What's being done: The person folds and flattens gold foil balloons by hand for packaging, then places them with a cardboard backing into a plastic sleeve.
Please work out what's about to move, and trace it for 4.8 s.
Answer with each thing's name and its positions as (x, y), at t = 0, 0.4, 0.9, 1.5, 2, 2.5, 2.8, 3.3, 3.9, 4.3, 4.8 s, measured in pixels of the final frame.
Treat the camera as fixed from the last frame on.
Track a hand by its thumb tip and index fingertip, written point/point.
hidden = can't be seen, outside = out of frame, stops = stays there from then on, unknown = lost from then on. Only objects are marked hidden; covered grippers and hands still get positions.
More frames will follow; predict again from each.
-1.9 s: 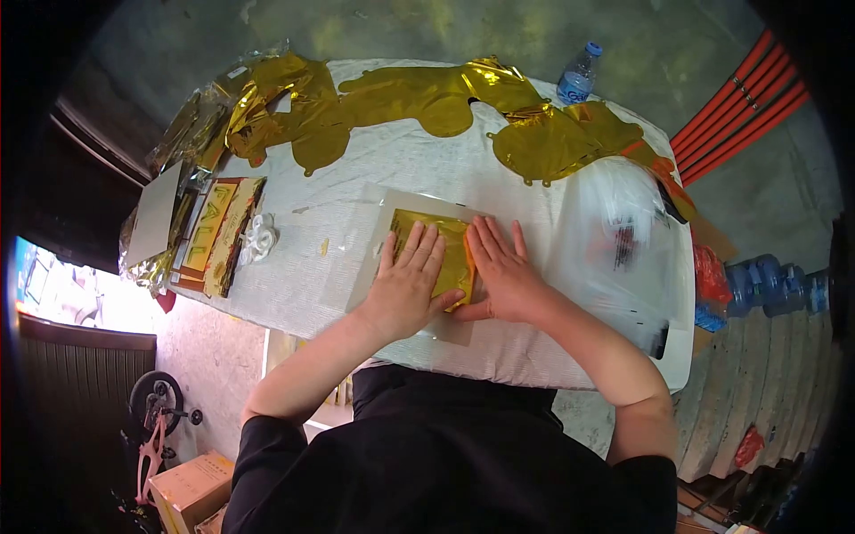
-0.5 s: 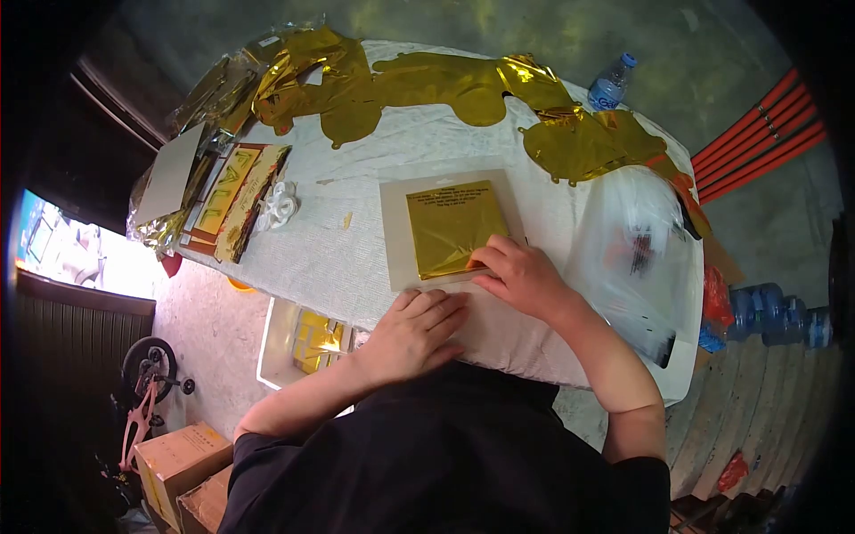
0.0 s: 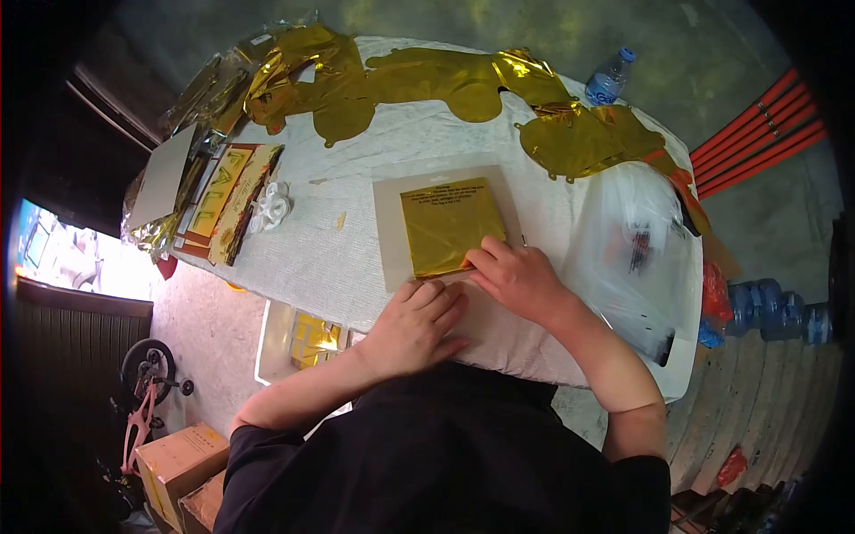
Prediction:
plastic sleeve with folded gold balloons and cardboard backing: (450, 227) (446, 217) (443, 216) (448, 213) (447, 205) (446, 206) (445, 207) stops
left hand: (459, 342)/(464, 301) (458, 344)/(463, 300) (460, 343)/(468, 291) (458, 326)/(470, 293) (449, 259)/(450, 250) (443, 247)/(440, 245) (442, 244)/(437, 241) (444, 243)/(439, 241) (446, 258)/(442, 251) (418, 249)/(419, 240) (417, 264)/(422, 237)
right hand: (475, 277)/(476, 260) (469, 265)/(473, 251) (469, 268)/(478, 265) (512, 274)/(523, 272) (636, 230)/(641, 227) (597, 271)/(600, 264) (529, 279)/(530, 276) (511, 259)/(517, 264) (507, 256)/(519, 253) (507, 257)/(519, 251) (494, 268)/(490, 254)

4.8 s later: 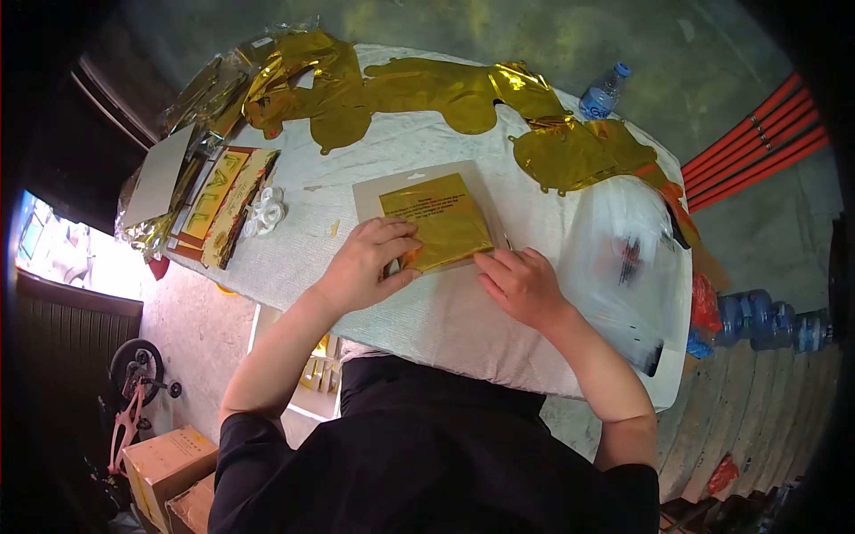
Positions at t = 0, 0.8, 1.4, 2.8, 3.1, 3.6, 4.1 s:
plastic sleeve with folded gold balloons and cardboard backing: (433, 220) (433, 223) (432, 222) (438, 232) (435, 245) (427, 263) (425, 263)
left hand: (409, 273)/(415, 247) (415, 263)/(422, 247) (416, 265)/(422, 244) (415, 289)/(420, 263) (411, 351)/(414, 310) (390, 334)/(389, 324) (388, 314)/(379, 311)
right hand: (485, 279)/(482, 265) (474, 290)/(473, 260) (427, 300)/(429, 293) (562, 322)/(574, 312) (530, 323)/(526, 296) (507, 330)/(498, 309) (496, 286)/(501, 287)

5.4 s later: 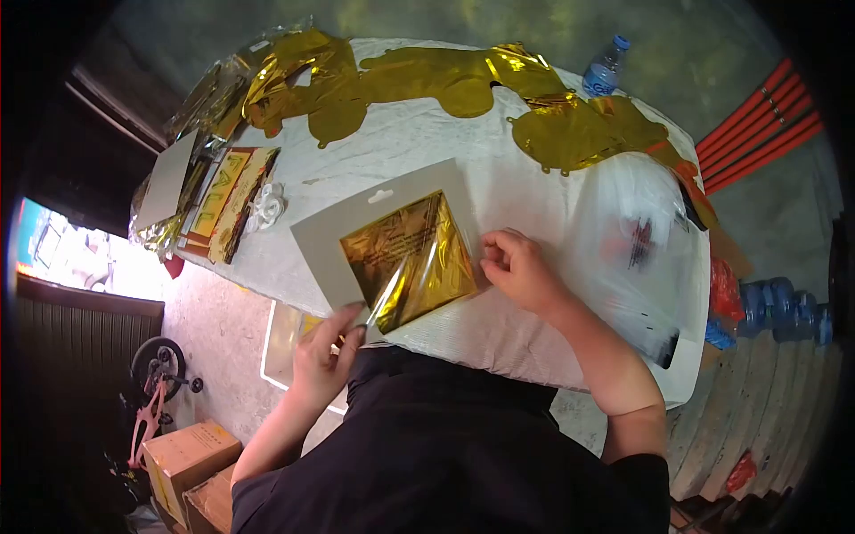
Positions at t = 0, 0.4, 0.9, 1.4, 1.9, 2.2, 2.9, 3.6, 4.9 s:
plastic sleeve with folded gold balloons and cardboard backing: (401, 254) (419, 209) (437, 204) (306, 220) (301, 361) (316, 334) (292, 362) hidden hidden
gold foil letter A balloon: (307, 88) (307, 88) (307, 88) (307, 88) (307, 88) (307, 88) (307, 88) (305, 88) (374, 148)
left hand: (362, 333)/(357, 309) (352, 265)/(321, 219) (372, 244)/(368, 221) (266, 277)/(275, 262) (278, 370)/(282, 369) (291, 343)/(297, 349) (304, 337)/(312, 342) (335, 134)/(330, 133) (202, 87)/(204, 81)
right hand: (484, 261)/(487, 246) (494, 240)/(497, 239) (505, 234)/(501, 225) (411, 284)/(403, 269) (436, 257)/(429, 251) (434, 259)/(429, 256) (441, 243)/(437, 219) (422, 238)/(415, 210) (503, 217)/(500, 216)

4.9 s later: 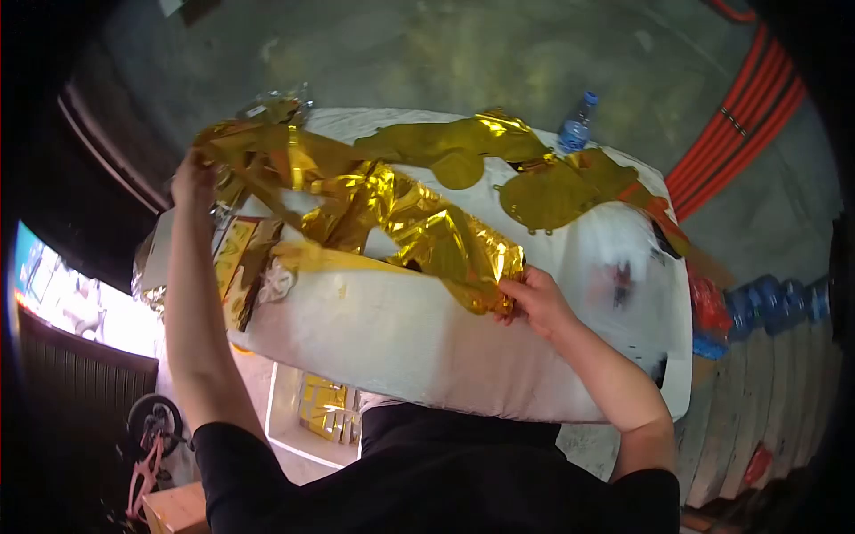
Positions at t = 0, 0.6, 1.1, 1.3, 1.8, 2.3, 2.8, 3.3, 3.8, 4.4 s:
gold foil letter A balloon: (374, 220) (400, 294) (404, 285) (396, 286) (375, 300) (408, 321) (460, 284) (466, 261) (448, 274) (434, 276)
gold foil letter A balloon: hidden hidden hidden hidden hidden (357, 237) (345, 237) (320, 135) (293, 138) (285, 151)
left hand: (206, 150)/(207, 145) (300, 100)/(307, 96) (310, 162)/(310, 161) (296, 168)/(298, 168) (453, 367)/(461, 351) (329, 245)/(328, 251) (314, 207)/(315, 205) (279, 83)/(280, 80) (257, 90)/(240, 83) (313, 194)/(300, 186)
right hand: (499, 281)/(496, 280) (534, 256)/(544, 237) (568, 180)/(571, 186) (561, 188)/(569, 187) (427, 299)/(421, 290) (475, 261)/(454, 247) (564, 270)/(546, 248) (554, 303)/(544, 288) (548, 318)/(559, 273) (460, 344)/(452, 291)

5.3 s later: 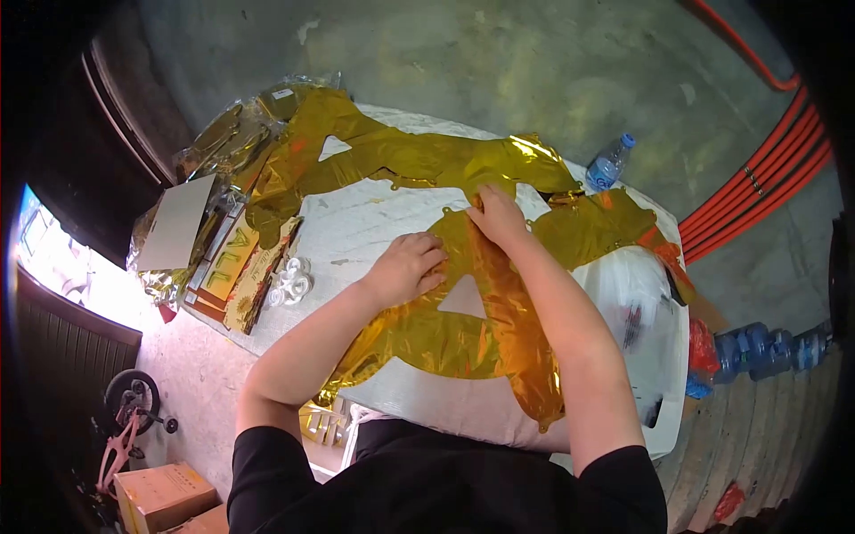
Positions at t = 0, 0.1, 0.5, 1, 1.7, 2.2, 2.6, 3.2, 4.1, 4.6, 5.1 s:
gold foil letter A balloon: (461, 300) (460, 299) (463, 299) (460, 300) (459, 299) (460, 299) (459, 298) (459, 298) (453, 300) (420, 311) (398, 334)
gold foil letter L balloon: (484, 164) (487, 160) (481, 171) (482, 182) (486, 186) (486, 182) (509, 173) (636, 140) (604, 157) (476, 279) (468, 301)
left hand: (439, 278)/(443, 258) (439, 278)/(443, 258) (440, 277)/(443, 259) (437, 275)/(441, 256) (435, 277)/(441, 252) (437, 228)/(439, 216) (428, 207)/(431, 202) (390, 146)/(389, 145) (428, 295)/(444, 263) (414, 298)/(431, 260) (407, 308)/(417, 269)
right hand: (471, 207)/(479, 192) (472, 202)/(480, 193) (519, 182)/(521, 177) (446, 236)/(445, 228) (460, 216)/(469, 213) (462, 217)/(476, 215) (540, 155)/(542, 166) (763, 168)/(760, 160) (665, 167)/(648, 145) (500, 383)/(477, 362) (439, 318)/(435, 278)

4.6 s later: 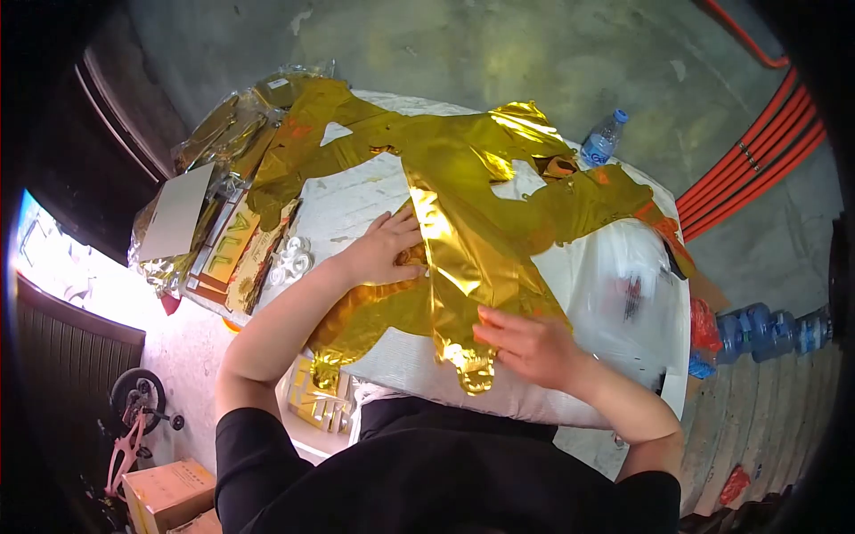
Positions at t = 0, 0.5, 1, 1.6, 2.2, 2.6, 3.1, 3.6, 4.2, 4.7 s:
gold foil letter A balloon: (421, 287) (399, 310) (387, 316) (384, 321) (388, 304) (397, 300) (487, 299) stops
gold foil letter L balloon: (474, 247) (467, 273) (453, 278) (448, 284) (451, 270) stops
left hand: (414, 272)/(430, 234) (407, 282)/(416, 243) (390, 285)/(404, 244) (385, 276)/(401, 242) (427, 241)/(433, 228) stops
right hand: (502, 351)/(478, 330) (439, 289)/(434, 250) unknown

